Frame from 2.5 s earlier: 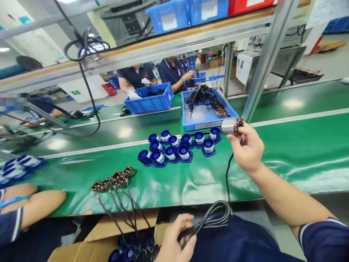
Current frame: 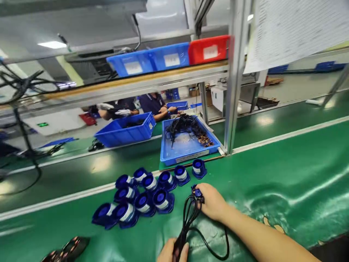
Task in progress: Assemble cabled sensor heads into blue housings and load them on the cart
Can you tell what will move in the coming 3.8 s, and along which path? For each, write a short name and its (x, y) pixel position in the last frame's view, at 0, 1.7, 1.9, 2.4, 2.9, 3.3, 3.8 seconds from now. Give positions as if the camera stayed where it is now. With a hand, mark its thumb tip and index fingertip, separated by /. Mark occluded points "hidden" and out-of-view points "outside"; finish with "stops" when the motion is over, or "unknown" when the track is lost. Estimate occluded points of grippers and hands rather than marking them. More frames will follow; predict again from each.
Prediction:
cabled sensor head: (198, 194) hidden hidden hidden hidden (278, 169) hidden
cabled sensor head: (78, 245) (78, 245) (83, 250) outside (169, 205) (221, 164) (182, 203)
blue housing: (197, 196) hidden hidden hidden (266, 160) (266, 160) hidden
blue housing: (162, 201) (162, 201) (162, 201) (162, 201) (162, 201) (172, 204) (185, 207)

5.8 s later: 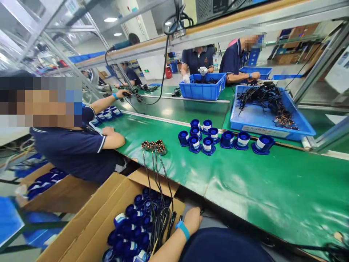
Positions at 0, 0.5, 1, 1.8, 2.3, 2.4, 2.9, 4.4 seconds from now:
cabled sensor head: (161, 149) (161, 149) (161, 149) (167, 154) (233, 165) (241, 161) (250, 154) (234, 160)
blue housing: (208, 146) (208, 146) (208, 146) (208, 146) (208, 146) (208, 146) (228, 159) (230, 164)
left hand: (198, 217)/(199, 214) (203, 218)/(205, 217) (217, 226)/(215, 201) (185, 214)/(191, 215) (240, 232)/(254, 229) (227, 190)/(234, 185) (235, 165)/(222, 148) (240, 174)/(232, 158)

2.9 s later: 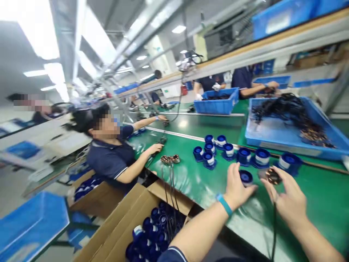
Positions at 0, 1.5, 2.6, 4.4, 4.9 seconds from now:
cabled sensor head: (270, 175) (251, 180) (250, 182) (283, 191) hidden
blue housing: (245, 178) (248, 184) (247, 184) (286, 193) hidden
left hand: (254, 187)/(238, 165) (261, 198)/(250, 177) (256, 193)/(249, 176) unknown
right hand: (259, 179)/(267, 166) (254, 183)/(248, 172) (252, 188)/(247, 172) (272, 199)/(280, 186) unknown

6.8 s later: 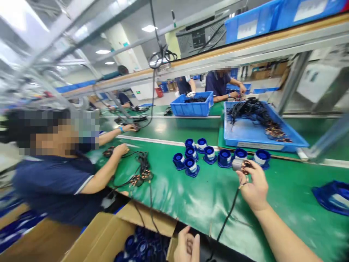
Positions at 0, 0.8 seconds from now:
cabled sensor head: (242, 166) (219, 182)
blue housing: (191, 167) (214, 182)
right hand: (238, 172)/(242, 169) (221, 186)/(223, 170)

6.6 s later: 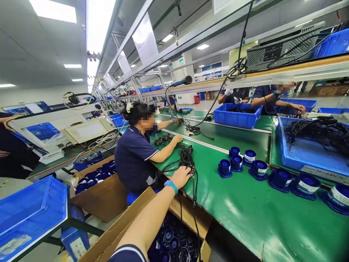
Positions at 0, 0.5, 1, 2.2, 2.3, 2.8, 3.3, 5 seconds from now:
cabled sensor head: hidden (174, 191) (331, 217) (295, 221) (295, 221) (293, 221) (291, 220) (308, 213)
blue housing: (338, 198) (338, 198) (338, 198) (333, 200) (333, 200) (271, 202) (268, 204) (299, 211)
left hand: (191, 175)/(191, 171) (171, 200)/(172, 194) (319, 232)/(324, 222) (288, 234)/(279, 207) (289, 233)/(273, 203) (278, 223)/(257, 193) (282, 219)/(258, 191) outside

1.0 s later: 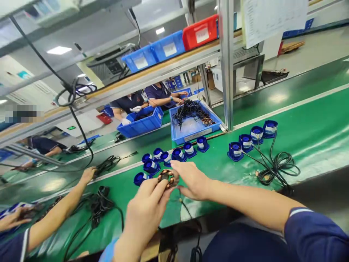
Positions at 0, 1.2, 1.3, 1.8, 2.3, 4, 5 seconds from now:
cabled sensor head: (168, 178) (187, 180) (187, 180) (189, 178) (191, 177) (179, 174) (203, 156)
blue housing: (202, 144) (196, 151) (195, 151) (177, 178) (177, 180) (177, 176) (202, 160)
left hand: (166, 192)/(167, 183) (188, 190)/(181, 177) (188, 189)/(178, 178) (184, 187)/(169, 179) (184, 183)/(169, 178) (214, 227)/(214, 230) unknown

